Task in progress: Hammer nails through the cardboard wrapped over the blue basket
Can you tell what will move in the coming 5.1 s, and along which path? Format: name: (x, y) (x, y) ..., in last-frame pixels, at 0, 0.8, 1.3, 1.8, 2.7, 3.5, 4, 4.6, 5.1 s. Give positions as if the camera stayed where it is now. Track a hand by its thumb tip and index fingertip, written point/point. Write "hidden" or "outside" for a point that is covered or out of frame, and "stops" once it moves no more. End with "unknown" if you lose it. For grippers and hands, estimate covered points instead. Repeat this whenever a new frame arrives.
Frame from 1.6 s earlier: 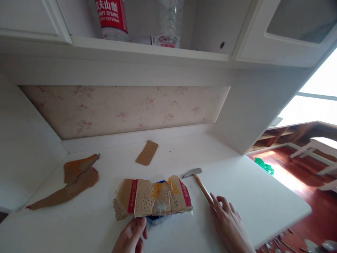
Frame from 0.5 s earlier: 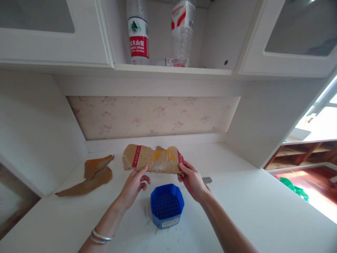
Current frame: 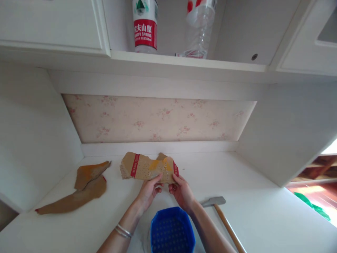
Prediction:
perforated cardboard with red stripes: (151, 168) (149, 171) (148, 171) (147, 172) (146, 172) (146, 181) (152, 185) (138, 175) (136, 173)
left hand: (163, 175)/(162, 175) (163, 177)/(162, 179) (163, 177)/(161, 186) (163, 177)/(160, 186) (162, 178)/(159, 192) (164, 181)/(163, 187) (167, 184)/(166, 184) (157, 177)/(157, 187) (156, 176)/(154, 177)
right hand: (173, 174)/(170, 175) (170, 177)/(168, 179) (168, 182)/(166, 183) (167, 183)/(166, 180) (164, 191)/(163, 185) (166, 180)/(170, 175) (168, 180)/(167, 182) (173, 180)/(171, 183) (171, 185)/(167, 187)

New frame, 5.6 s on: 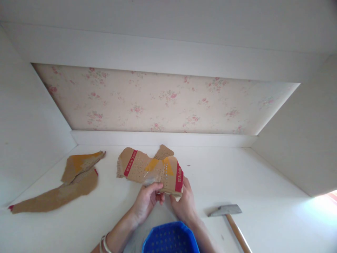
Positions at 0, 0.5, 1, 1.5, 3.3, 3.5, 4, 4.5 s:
perforated cardboard with red stripes: (151, 172) (151, 174) (151, 174) (152, 174) (142, 172) (139, 175) (151, 180) (140, 172)
left hand: (163, 184)/(164, 186) (167, 187)/(168, 190) (168, 183)/(168, 190) (169, 184)/(167, 195) (162, 176)/(163, 184) (163, 178)/(161, 194) (170, 189)/(172, 184) (160, 178)/(159, 197)
right hand: (172, 190)/(168, 178) (174, 189)/(168, 185) (175, 191)/(169, 193) (175, 193)/(171, 192) (182, 183)/(178, 175) (181, 180)/(179, 176) (174, 182)/(171, 181) (182, 180)/(180, 179)

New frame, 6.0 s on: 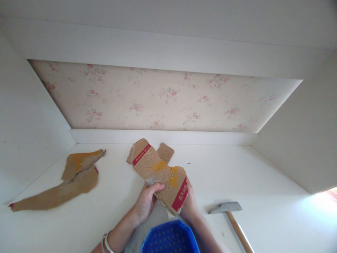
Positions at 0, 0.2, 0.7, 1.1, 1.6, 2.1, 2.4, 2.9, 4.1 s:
perforated cardboard with red stripes: (158, 174) (156, 173) (159, 175) (160, 175) (158, 172) (156, 168) (159, 169) (153, 167) (84, 200)
left hand: (165, 184)/(167, 178) (160, 182)/(165, 178) (164, 178)/(167, 176) (165, 179)/(167, 175) (163, 175)/(166, 172) (168, 176)/(168, 170) (174, 185)/(176, 176) (167, 178)/(167, 171) (104, 211)/(99, 196)
right hand: (170, 186)/(169, 178) (171, 184)/(168, 186) (173, 183)/(168, 187) (171, 185)/(167, 187) (172, 183)/(169, 177) (178, 177)/(181, 174) (177, 177)/(175, 178) (181, 179)/(180, 177) (175, 177)/(176, 177)

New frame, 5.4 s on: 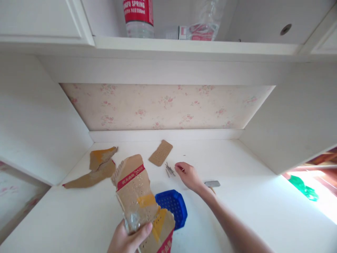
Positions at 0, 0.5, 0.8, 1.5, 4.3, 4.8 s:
perforated cardboard with red stripes: hidden (173, 203) (173, 205) (180, 210) stops
right hand: (174, 168)/(174, 168) (191, 206)/(186, 208) (188, 208)/(186, 208) (193, 207)/(192, 209) unknown

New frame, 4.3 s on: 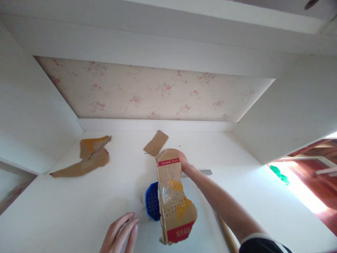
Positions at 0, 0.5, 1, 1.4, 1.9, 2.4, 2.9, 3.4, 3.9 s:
perforated cardboard with red stripes: (174, 197) (174, 197) (171, 197) (167, 201) (168, 197) (167, 194) (169, 192) stops
single thin nail: hidden (184, 150) (205, 168) (222, 187) (184, 199) (177, 195) (175, 194) (185, 188) (182, 191)

